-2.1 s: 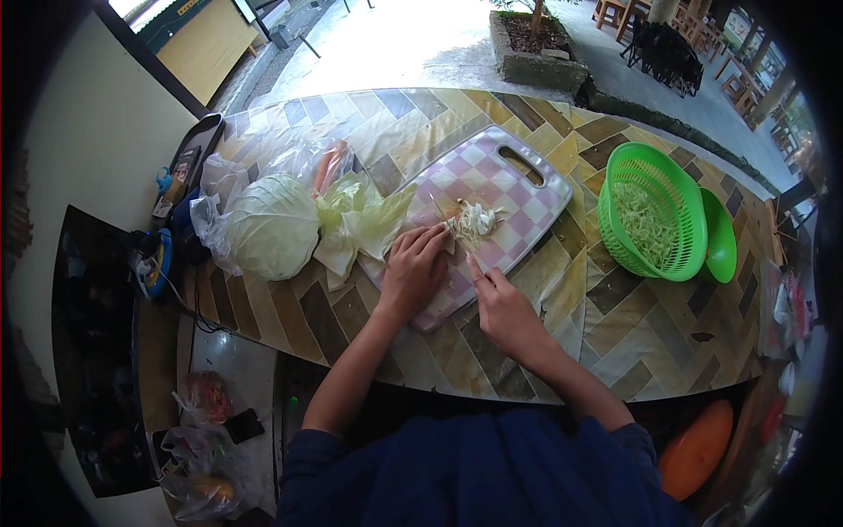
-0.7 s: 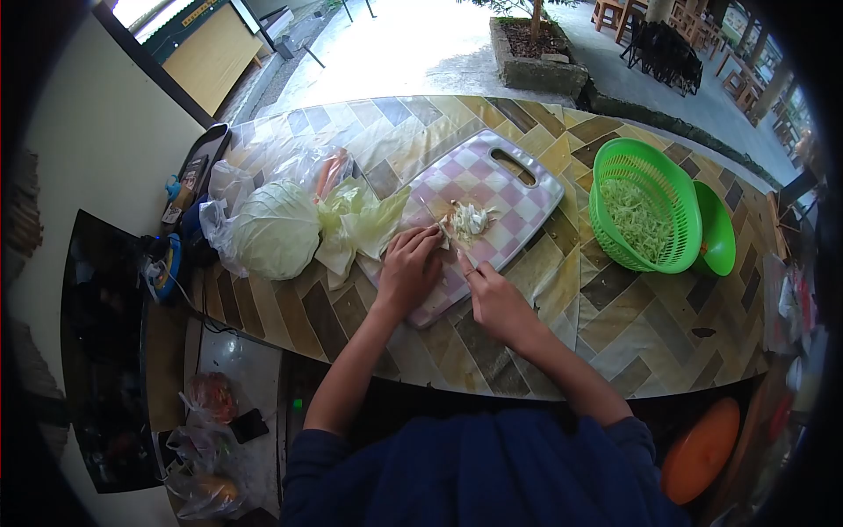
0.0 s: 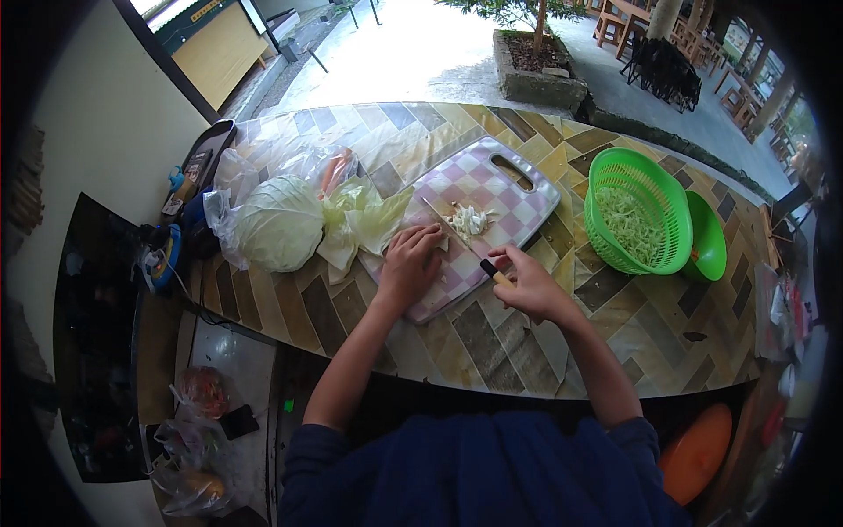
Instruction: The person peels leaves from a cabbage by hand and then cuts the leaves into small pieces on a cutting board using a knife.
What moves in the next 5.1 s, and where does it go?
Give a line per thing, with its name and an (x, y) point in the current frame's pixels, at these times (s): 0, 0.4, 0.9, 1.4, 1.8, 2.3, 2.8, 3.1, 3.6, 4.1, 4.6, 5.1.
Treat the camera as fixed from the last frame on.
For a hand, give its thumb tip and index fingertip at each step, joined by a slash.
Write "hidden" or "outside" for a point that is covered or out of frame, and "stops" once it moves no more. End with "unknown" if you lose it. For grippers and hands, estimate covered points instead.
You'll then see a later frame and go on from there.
kitchen knife: (472, 250) (475, 251) (474, 241) (460, 256) (455, 255) (459, 253) (460, 261) (464, 265) (473, 266) (487, 269) (482, 276) (495, 258)
small folded bunch of cabbage leaf: (443, 242) (442, 242) (441, 243) (441, 242) (442, 243) (442, 244) (440, 242) (438, 240) (432, 238) (430, 236) (399, 237) (439, 256)
left hand: (436, 255)/(439, 234) (437, 255)/(439, 236) (435, 255)/(438, 234) (435, 255)/(437, 236) (434, 256)/(434, 236) (434, 248)/(438, 234) (434, 244)/(437, 235) (428, 248)/(434, 239) (427, 242)/(430, 228) (422, 238)/(418, 222) (395, 238)/(389, 223) (439, 255)/(428, 243)
right hand: (493, 286)/(489, 250) (495, 283)/(493, 258) (490, 273)/(500, 286) (477, 280)/(486, 291) (470, 283)/(483, 288) (474, 278)/(485, 286) (474, 288)/(484, 301) (478, 290)/(488, 302) (488, 294)/(495, 309) (505, 299)/(509, 315) (504, 302)/(515, 310) (516, 279)/(524, 290)

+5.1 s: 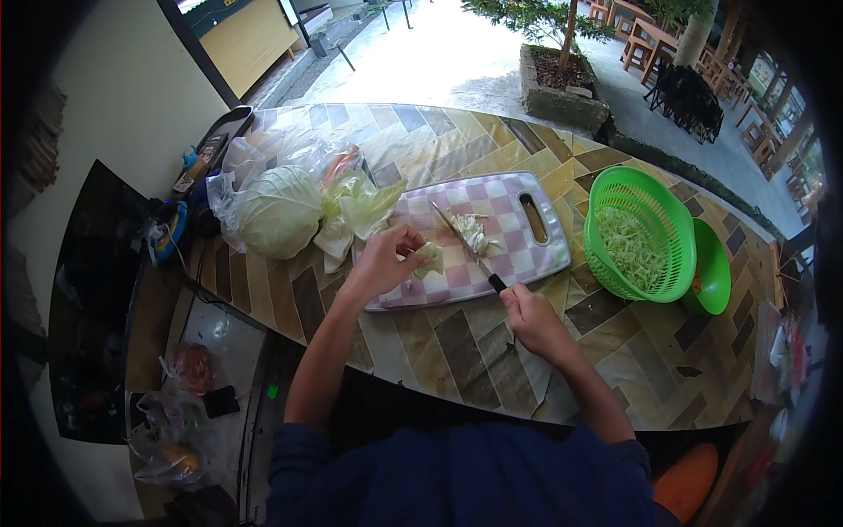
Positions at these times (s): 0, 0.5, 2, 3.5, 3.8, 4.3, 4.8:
kitchen knife: (485, 267) (478, 264) (466, 283) (464, 282) (461, 280) (472, 272) (460, 281)
small folded bunch of cabbage leaf: (428, 260) (446, 252) stops
left hand: (427, 259)/(418, 246) (442, 247)/(438, 238) (444, 254)/(438, 246) stops
right hand: (503, 291)/(511, 304) (496, 290)/(502, 304) (475, 312)/(484, 325) (476, 313)/(486, 324) (472, 308)/(483, 318) (484, 299)/(492, 312) (470, 309)/(480, 321)

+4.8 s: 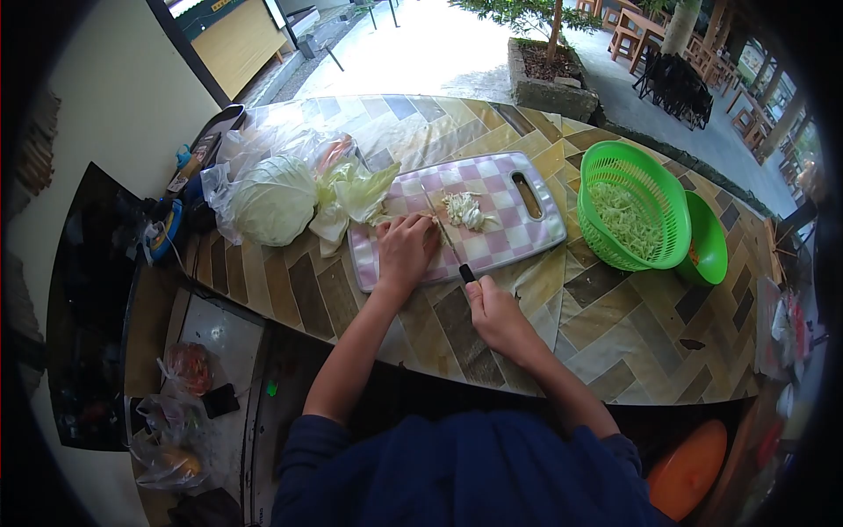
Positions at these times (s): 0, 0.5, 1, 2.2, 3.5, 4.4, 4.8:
kitchen knife: (457, 256) (451, 251) (465, 249) (461, 251) (447, 239) (454, 251) (451, 249)
right hand: (468, 283)/(479, 296) (458, 276)/(469, 289) (478, 272)/(486, 285) (474, 277)/(484, 284) (461, 269)/(454, 245) (471, 281)/(464, 255) (467, 279)/(459, 253)

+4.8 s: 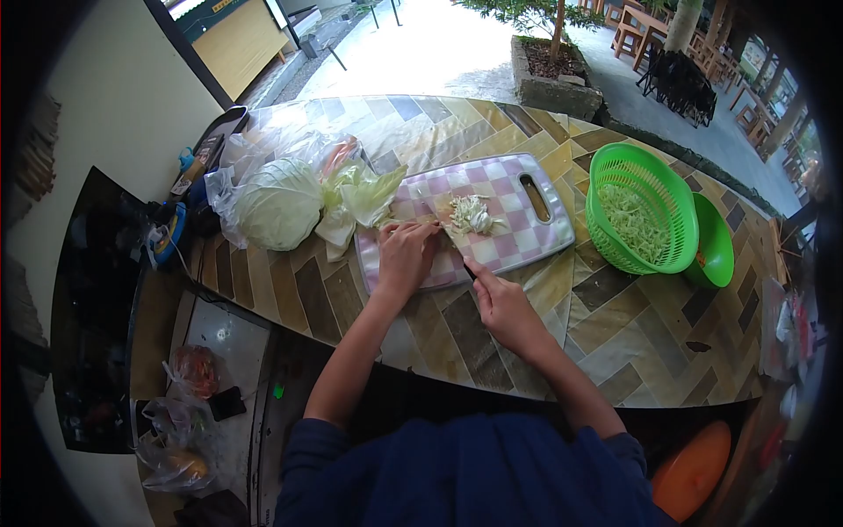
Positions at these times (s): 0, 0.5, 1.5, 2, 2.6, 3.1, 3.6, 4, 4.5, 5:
kitchen knife: (460, 254) (466, 258) (463, 253) (459, 260) (454, 253) (474, 250) (478, 255) (475, 261) (459, 266) (455, 247)
right hand: (476, 285)/(468, 258) (482, 287)/(476, 259) (480, 284)/(473, 257) (474, 293)/(469, 263) (463, 287)/(459, 258) (492, 282)/(488, 252) (495, 292)/(491, 260) (492, 299)/(486, 266) (472, 313)/(468, 275) (469, 281)/(463, 252)

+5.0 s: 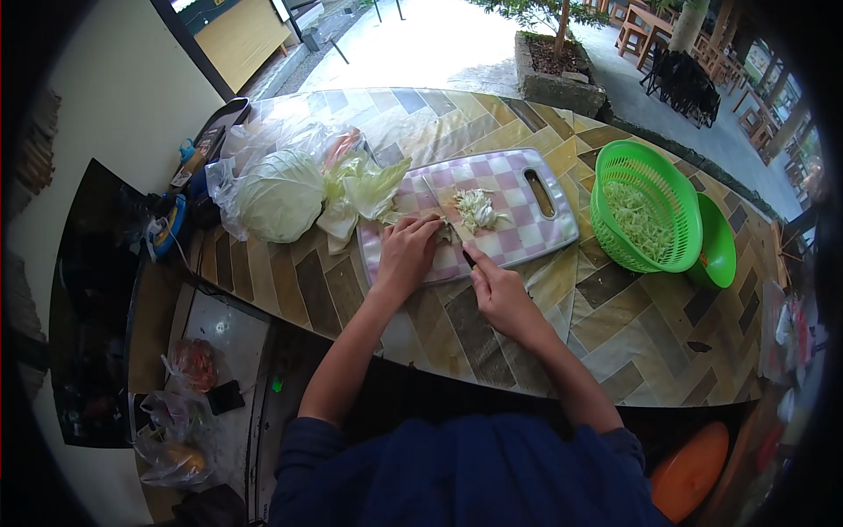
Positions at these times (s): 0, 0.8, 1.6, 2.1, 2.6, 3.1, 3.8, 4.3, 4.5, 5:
kitchen knife: (460, 241) (460, 256) (476, 245) (466, 257) (454, 244) (452, 241) (474, 244) (465, 267) (484, 245) (485, 246)
small folded bunch of cabbage leaf: (444, 232) (441, 232) (441, 233) (439, 232) (440, 233) (442, 232) (434, 228) (410, 213) (415, 223) (441, 225)
left hand: (434, 237)/(440, 223) (434, 239)/(439, 225) (433, 236)/(437, 226) (434, 234)/(436, 227) (431, 239)/(436, 228) (432, 237)/(436, 227) (431, 235)/(428, 212) (414, 226)/(404, 200) (423, 233)/(415, 212) (444, 230)/(433, 216)
right hand: (473, 276)/(467, 246) (474, 295)/(468, 257) (492, 281)/(486, 248) (481, 294)/(473, 259) (470, 285)/(462, 251) (468, 275)/(461, 241) (489, 282)/(483, 249) (485, 301)/(476, 266) (501, 279)/(496, 246) (502, 283)/(497, 248)

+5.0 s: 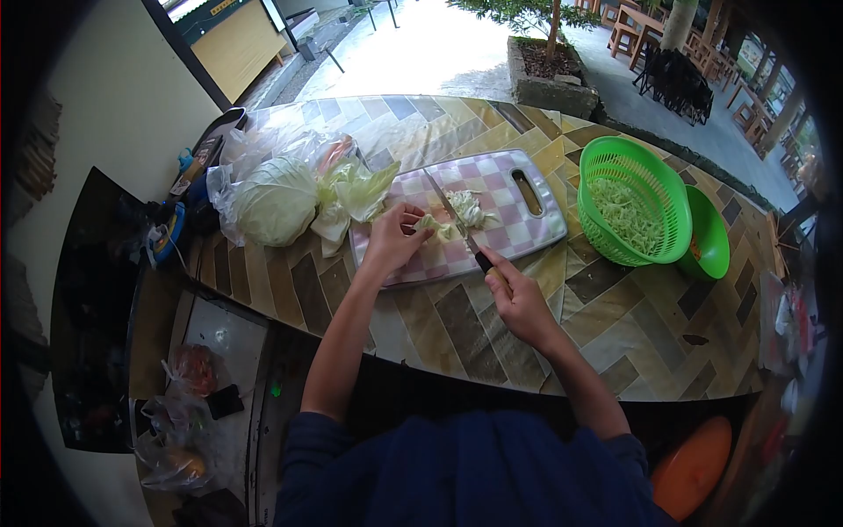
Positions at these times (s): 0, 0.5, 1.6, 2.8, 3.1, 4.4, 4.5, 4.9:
kitchen knife: (472, 244) (464, 254) (464, 248) (461, 243) (458, 250) (454, 252) (450, 245) (477, 238)
left hand: (432, 231)/(422, 218) (430, 240)/(437, 233) (444, 233)/(441, 228) (443, 248)/(444, 235) (443, 246)/(444, 235) (441, 253)/(442, 241) (442, 253)/(443, 241) (449, 225)/(452, 219)
right hand: (489, 279)/(483, 245) (479, 288)/(472, 253) (481, 281)/(474, 247) (474, 279)/(469, 245) (472, 284)/(466, 251) (466, 287)/(461, 252) (462, 281)/(456, 246) (491, 274)/(486, 237)

